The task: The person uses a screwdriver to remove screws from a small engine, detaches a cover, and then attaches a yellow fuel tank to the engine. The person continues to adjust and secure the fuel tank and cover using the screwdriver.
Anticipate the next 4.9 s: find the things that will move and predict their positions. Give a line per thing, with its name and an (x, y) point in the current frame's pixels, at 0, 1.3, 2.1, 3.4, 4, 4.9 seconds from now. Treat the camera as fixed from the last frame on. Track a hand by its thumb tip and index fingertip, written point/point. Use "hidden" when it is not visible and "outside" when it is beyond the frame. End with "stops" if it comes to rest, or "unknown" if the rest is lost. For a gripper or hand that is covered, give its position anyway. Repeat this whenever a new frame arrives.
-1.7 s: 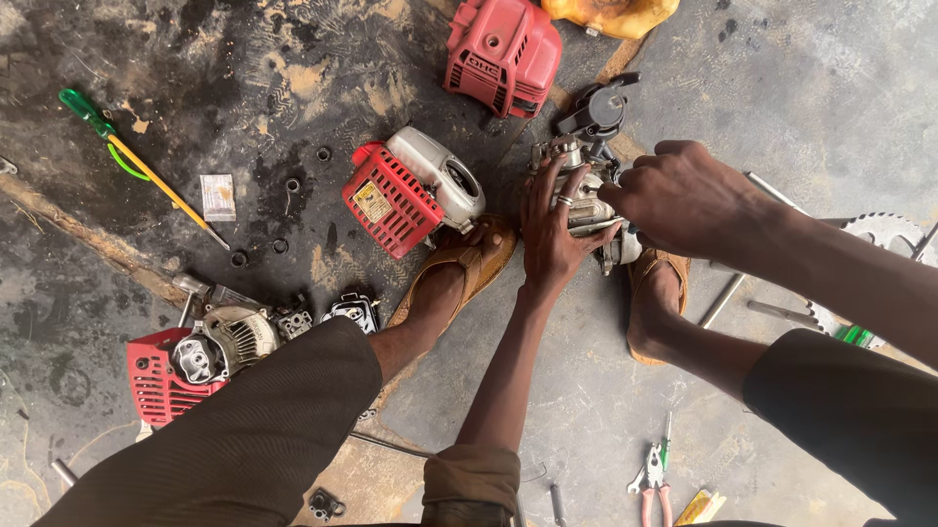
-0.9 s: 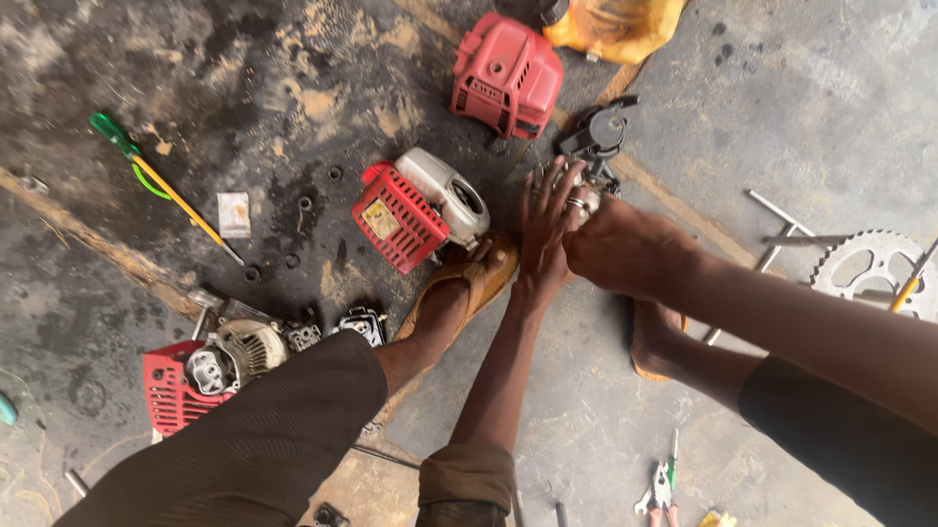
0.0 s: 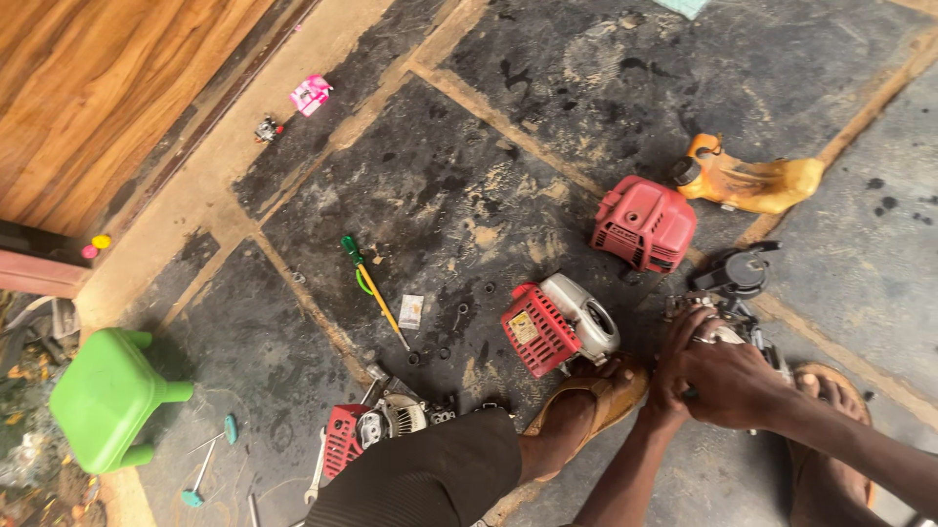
teal T-handle screwdriver: (689, 391) (704, 362) hidden hidden hidden (688, 344)
small bare metal engine: (725, 334) (745, 335) (754, 353) (755, 344) stops
left hand: (703, 368)/(715, 322) (737, 349)/(727, 312) (741, 365)/(731, 311) (780, 370)/(730, 294) (728, 332)/(729, 304) (762, 364)/(730, 307)
right hand: (695, 400)/(666, 393) (702, 370)/(679, 348) (679, 363)/(676, 348) (644, 379)/(659, 345) (655, 342)/(655, 340) (667, 335)/(655, 329)

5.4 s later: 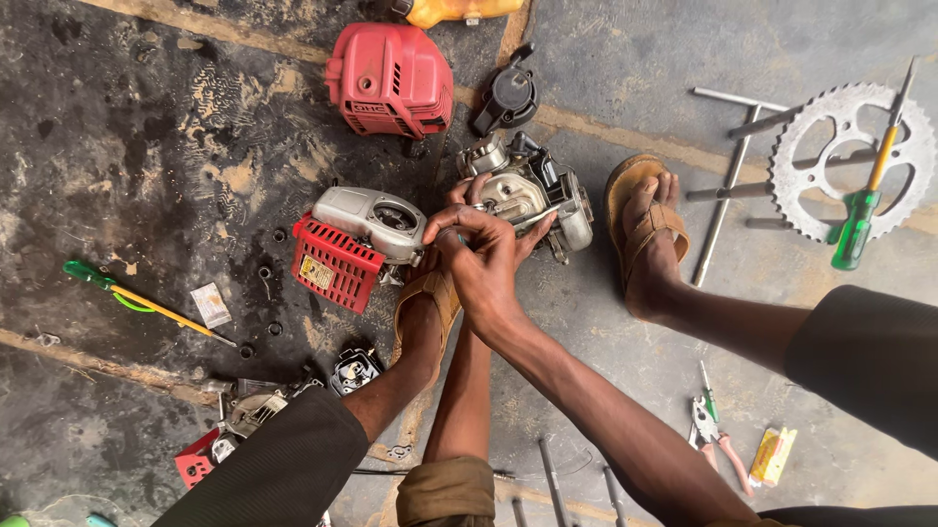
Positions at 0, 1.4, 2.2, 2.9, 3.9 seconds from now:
teal T-handle screwdriver: (463, 239) hidden (713, 128) (668, 135) (677, 124)
left hand: (527, 223)/(489, 170) (495, 179)/(465, 166) (450, 175)/(448, 172) (466, 160)/(455, 156) (526, 176)/(525, 152)
right hand: (447, 242)/(428, 242) (583, 166)/(577, 158) (695, 136)/(686, 123) (642, 134)/(641, 120) (650, 129)/(654, 102)

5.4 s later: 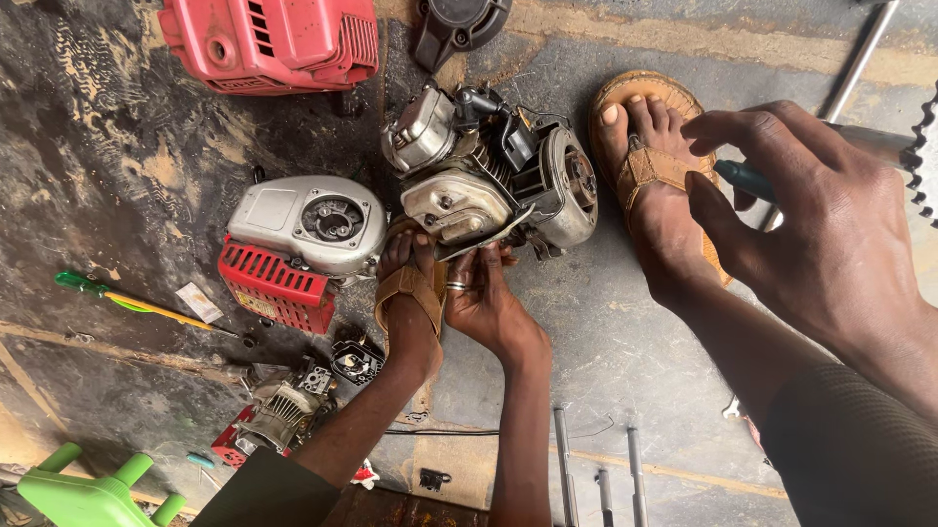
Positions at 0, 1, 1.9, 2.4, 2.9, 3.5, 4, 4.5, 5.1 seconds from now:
teal T-handle screwdriver: (744, 179) (696, 221) (529, 421) (523, 337) (531, 339) (499, 356) (555, 338) (511, 381) (484, 394)
small bare metal engine: (487, 176) (475, 192) (512, 196) (516, 190) (518, 192) (518, 198) (525, 189) (519, 187) (516, 194)
left hand: (490, 248)/(479, 237) (502, 252)/(487, 240) (537, 247)/(514, 237) (542, 243)/(525, 234) (544, 246)/(526, 237) stops
right hand: (700, 188)/(700, 135) (659, 245)/(591, 224) (558, 476)/(539, 430) (545, 390)/(502, 336) (551, 400)/(509, 343) (519, 392)/(490, 394) (545, 339)/(533, 292) (511, 397)/(501, 365) (486, 440)/(469, 376)

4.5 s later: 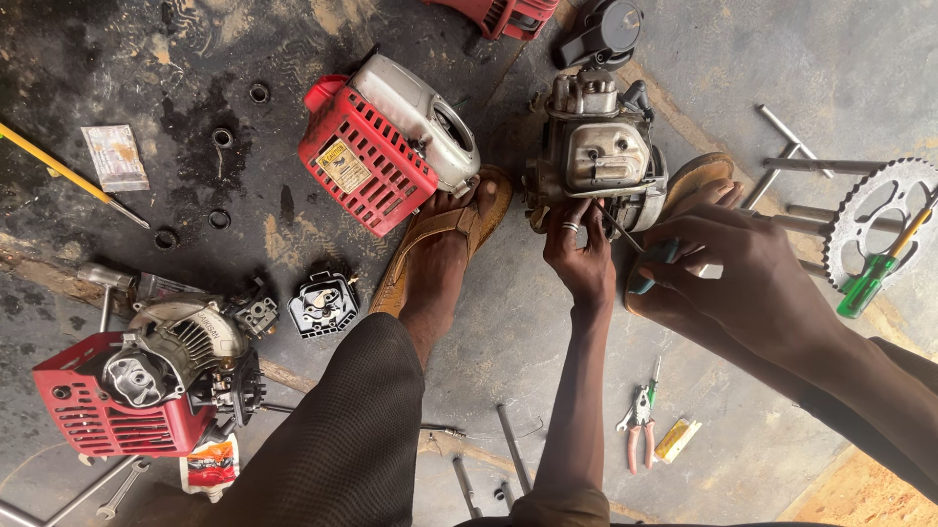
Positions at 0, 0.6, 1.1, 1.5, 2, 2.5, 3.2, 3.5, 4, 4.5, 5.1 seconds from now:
teal T-handle screwdriver: (655, 261) (665, 252) (648, 255) (650, 244) (639, 221) (643, 243) (650, 231) (665, 247) (655, 252) (624, 246) (625, 241)
right hand: (650, 276)/(645, 249) (636, 303)/(646, 239) (649, 290)/(658, 242) (664, 262)/(649, 226) (683, 254)/(647, 216) (678, 304)/(649, 253) (722, 284)/(657, 249) (710, 286)/(696, 227) (656, 257)/(674, 217) (633, 279)/(627, 246) (630, 277)/(644, 266)

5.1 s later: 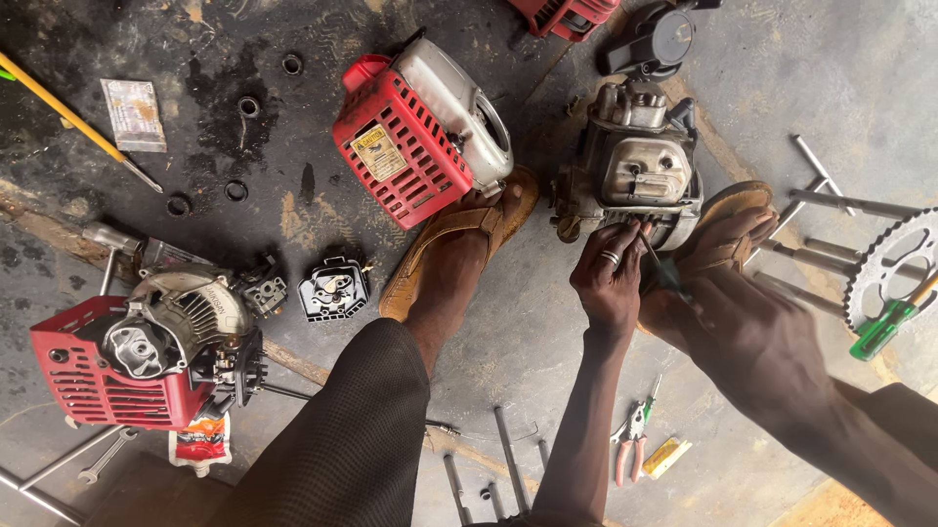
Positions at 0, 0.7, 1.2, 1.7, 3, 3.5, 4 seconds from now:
teal T-handle screwdriver: (663, 271) (662, 282) (661, 297) (658, 294) (670, 290) (659, 295) (661, 292)
right hand: (663, 309)/(678, 300) (664, 311)/(695, 316) (672, 329)/(670, 297) (688, 326)/(684, 282) (685, 318)/(684, 309) (695, 321)/(673, 290) (703, 324)/(674, 301)

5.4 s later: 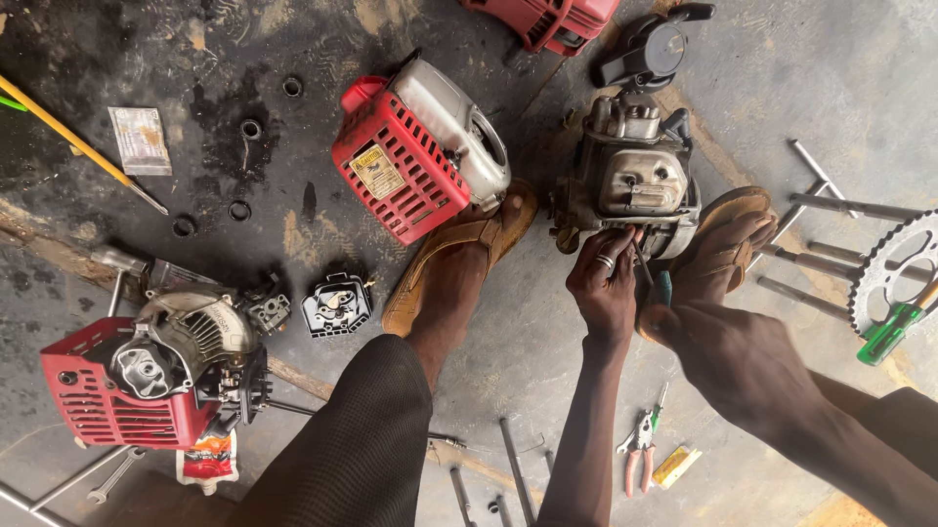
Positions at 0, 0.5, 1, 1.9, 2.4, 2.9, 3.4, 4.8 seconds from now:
teal T-handle screwdriver: (661, 288) (647, 307) (662, 294) (669, 284) (659, 284) (666, 284) (645, 294) (666, 271)
right hand: (675, 337)/(667, 329) (707, 337)/(667, 301) (678, 324)/(675, 321) (688, 334)/(693, 331) (673, 334)/(675, 326) (688, 336)/(692, 336) (680, 325)/(667, 295) (675, 293)/(686, 311)

